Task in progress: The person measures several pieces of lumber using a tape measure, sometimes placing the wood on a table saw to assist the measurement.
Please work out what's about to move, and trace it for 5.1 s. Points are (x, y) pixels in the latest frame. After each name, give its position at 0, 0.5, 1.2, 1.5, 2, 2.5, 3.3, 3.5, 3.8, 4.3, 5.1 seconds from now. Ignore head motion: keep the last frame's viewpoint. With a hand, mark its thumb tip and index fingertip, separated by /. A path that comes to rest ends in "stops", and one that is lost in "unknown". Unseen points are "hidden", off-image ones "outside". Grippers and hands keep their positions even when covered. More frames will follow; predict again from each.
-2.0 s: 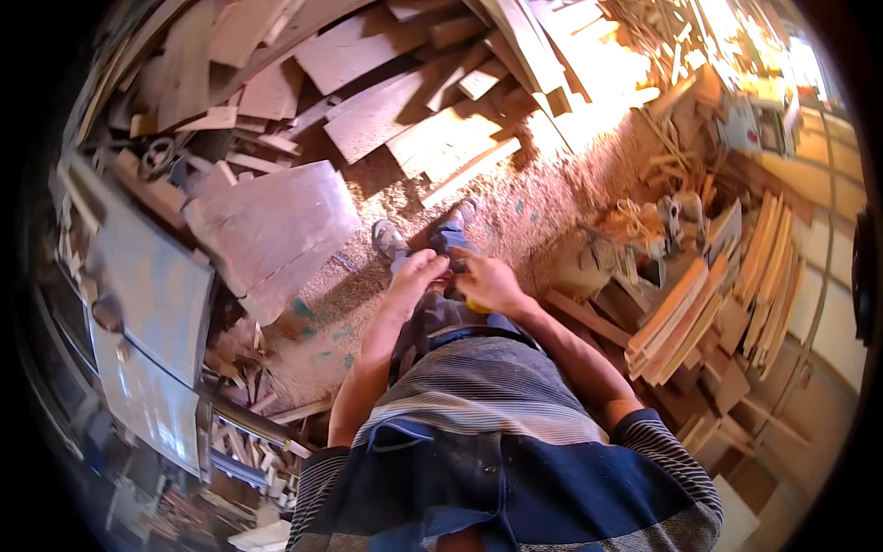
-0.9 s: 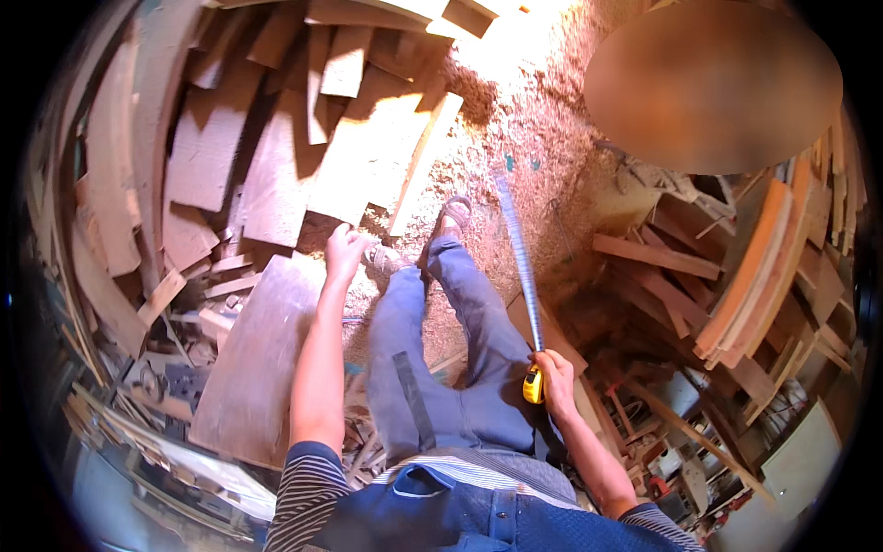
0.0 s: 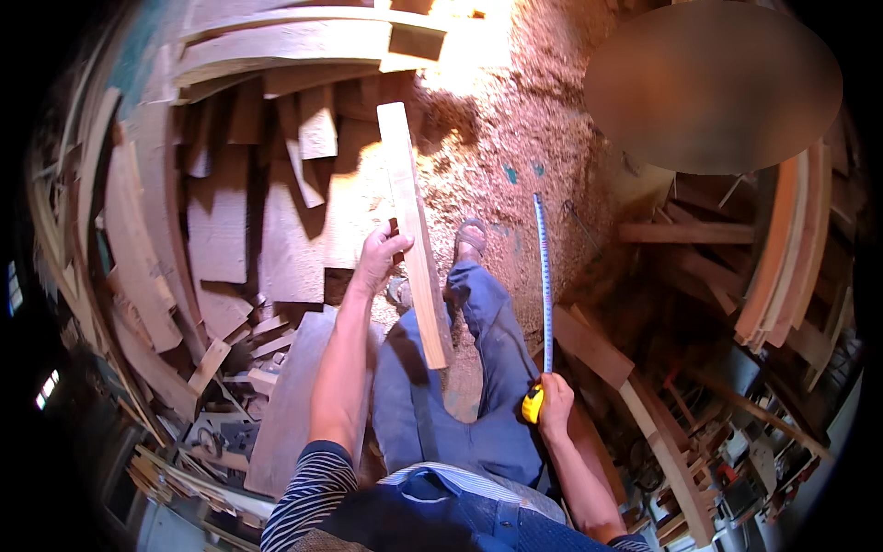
yellow tape measure: (533, 403) (527, 423) (442, 545) (408, 548) (629, 487) (611, 495) (531, 527) (540, 504) (602, 451) (556, 424) (591, 402)
short straight wooden block: (413, 232) (237, 317) (225, 443) (228, 460) (266, 408) (282, 427) (255, 445) (250, 463) (265, 479) (290, 489) (296, 484)
left hand: (410, 236)/(415, 226) (206, 379)/(232, 327) (194, 493)/(207, 480) (207, 513)/(212, 494) (214, 474)/(201, 429) (212, 487)/(215, 434) (200, 479)/(208, 445) (196, 488)/(210, 466) (215, 505)/(231, 481) (235, 519)/(270, 499) (247, 522)/(284, 499)
right hand: (547, 376)/(537, 383) (535, 392)/(517, 392) (366, 548)/(382, 523) (332, 548)/(344, 525) (569, 489)/(572, 460) (553, 496)/(557, 462) (467, 525)/(468, 492) (477, 498)/(480, 471) (542, 445)/(548, 420) (473, 414)/(480, 382) (536, 396)/(526, 362)

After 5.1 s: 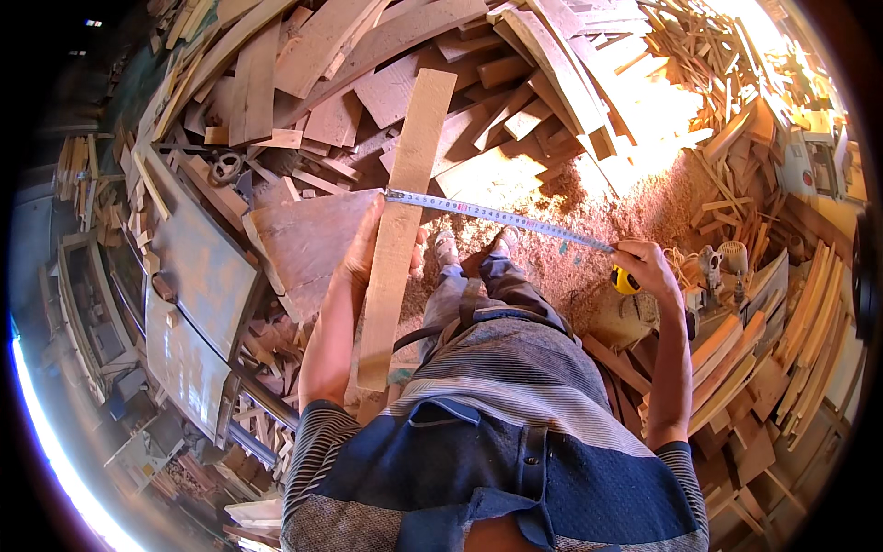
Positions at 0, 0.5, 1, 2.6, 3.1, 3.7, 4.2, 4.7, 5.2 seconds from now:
yellow tape measure: (625, 279) (618, 290) (537, 271) (527, 273) stops
short straight wooden block: (402, 225) (406, 228) (430, 238) (429, 250) (428, 249) (430, 243) (437, 249) (432, 250) (435, 256)
left hand: (371, 194)/(418, 215) (375, 193)/(423, 216) (398, 201)/(446, 236) (408, 209)/(446, 242) (414, 209)/(446, 239) (441, 224)/(439, 224) (462, 238)/(447, 221) (456, 240)/(444, 224) (456, 244)/(446, 228)
right hand: (615, 258)/(613, 250) (609, 270)/(609, 264) (516, 239)/(513, 238) (507, 242)/(507, 245) (507, 242)/(507, 245) (520, 235)/(516, 240) (517, 239)/(513, 239) stops

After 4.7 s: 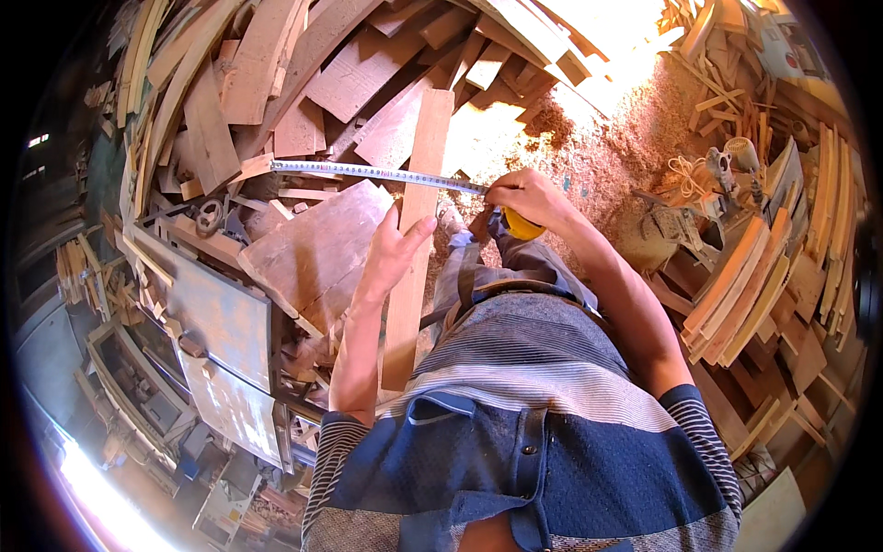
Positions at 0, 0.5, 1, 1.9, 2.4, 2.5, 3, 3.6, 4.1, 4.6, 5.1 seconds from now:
yellow tape measure: (521, 222) (524, 224) (524, 225) (529, 223) (527, 222) (527, 222) (527, 220) (539, 217) (545, 250) (539, 262) (579, 252)
short straight wooden block: (415, 235) (421, 239) (420, 238) (423, 236) (424, 235) (424, 235) (424, 234) (383, 176) (351, 150) (381, 153) (392, 140)
right hand: (494, 196)/(490, 197) (496, 197)/(493, 198) (496, 198)/(493, 200) (502, 197)/(499, 197) (502, 196)/(499, 196) (500, 194)/(498, 195) (499, 195)/(496, 195) (511, 184)/(504, 193) (518, 219)/(505, 219) (510, 234)/(508, 244) (565, 198)/(539, 215)

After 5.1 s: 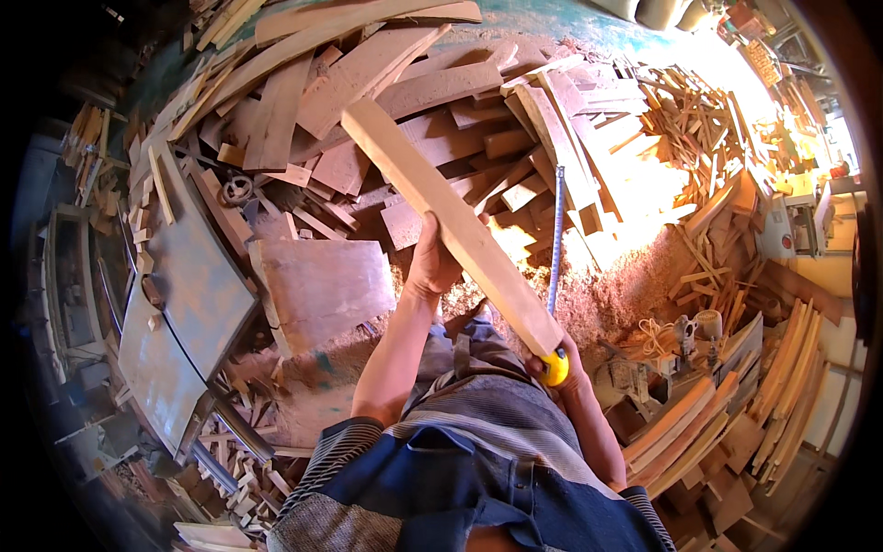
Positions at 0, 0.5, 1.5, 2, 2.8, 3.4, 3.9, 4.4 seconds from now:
yellow tape measure: (553, 367) (550, 369) (548, 372) (541, 355) (513, 311) (482, 351) (418, 390) (421, 373)
short straight wooden block: (453, 224) (458, 245) (457, 261) (433, 230) (277, 337) (237, 438) (246, 455) (258, 468)
left hand: (424, 211)/(462, 201) (462, 245)/(459, 235) (457, 264)/(458, 252) (458, 266)/(450, 240) (379, 398)/(348, 389) (309, 462)/(299, 459) (303, 472)/(299, 470) (312, 479)/(310, 478)
right hand: (557, 322)/(531, 329) (545, 338)/(541, 342) (557, 336)/(544, 341) (546, 317)/(522, 341) (487, 288)/(481, 295) (464, 326)/(463, 329) (395, 381)/(401, 373) (397, 369)/(406, 361)

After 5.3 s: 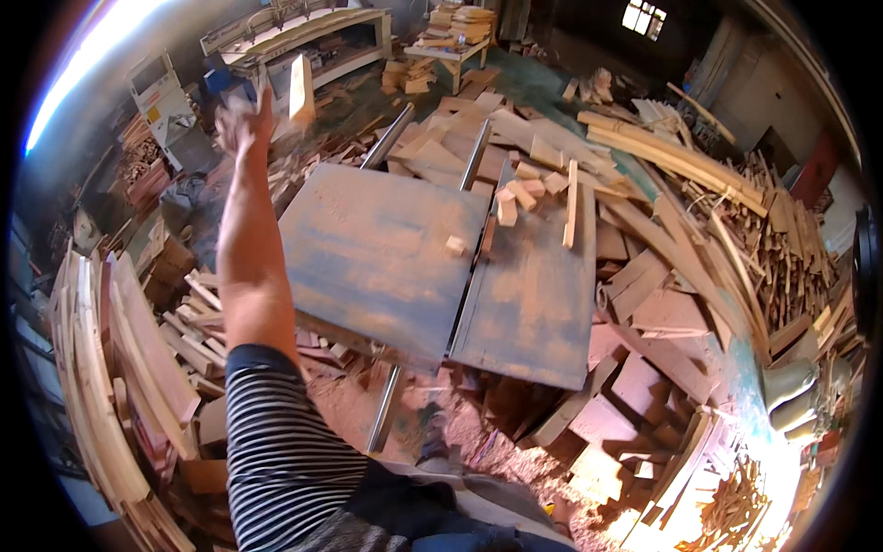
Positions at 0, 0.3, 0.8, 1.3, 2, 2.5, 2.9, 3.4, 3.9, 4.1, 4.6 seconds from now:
yellow tape measure: hidden hidden hidden hidden (543, 538) outside outside outside outside outside outside
short straight wooden block: (301, 90) (360, 82) hidden hidden hidden hidden hidden hidden hidden hidden hidden
left hand: (272, 84)/(233, 96) (453, 281)/(455, 251) (484, 487)/(478, 471) (444, 521)/(443, 524) (524, 504)/(522, 500) (567, 538)/(559, 536) (605, 450)/(598, 452) (589, 491)/(577, 477) (649, 456)/(644, 453) (654, 465)/(652, 460) (614, 485)/(611, 475)
right hand: (556, 493)/(555, 500) (553, 492)/(551, 497) (554, 513)/(553, 517) outside (553, 518)/(553, 512) (549, 536)/(561, 527) outside outside outside outside outside

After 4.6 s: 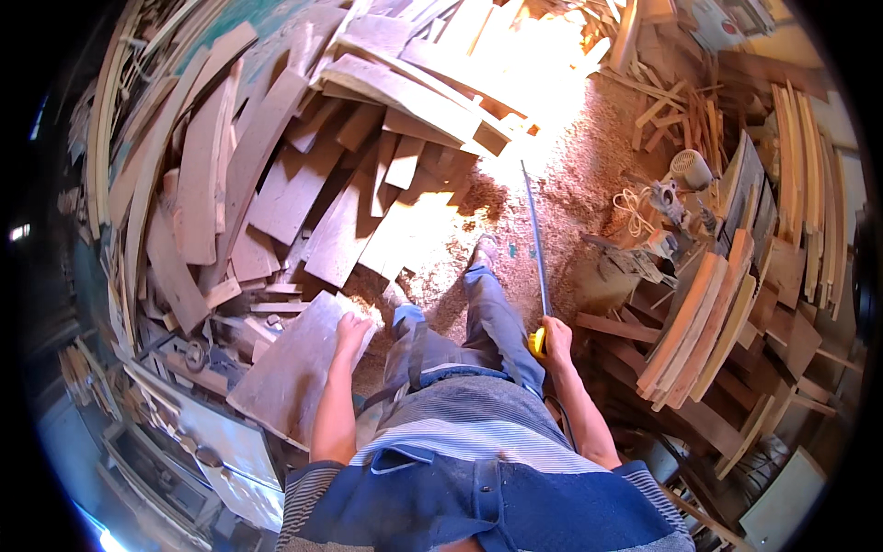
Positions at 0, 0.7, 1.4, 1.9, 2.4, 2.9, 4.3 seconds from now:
yellow tape measure: (537, 342) (571, 305) (563, 313) (577, 309) (624, 235) (631, 216) (439, 343)
long curved wooden piece: (429, 80) (429, 80) (429, 80) (436, 90) (449, 59) (376, 204) (421, 528)
left hand: (372, 321)/(362, 319) (429, 209)/(409, 201) (433, 99)/(426, 101) (425, 81)/(413, 86) (461, 79)/(441, 65) (413, 203)/(392, 187) (436, 544)/(417, 542)
right hand: (543, 318)/(537, 324) (581, 280)/(573, 286) (575, 289)/(568, 296) (585, 296)/(577, 299) (633, 212)/(626, 219) (634, 181)/(625, 182) (406, 337)/(409, 340)

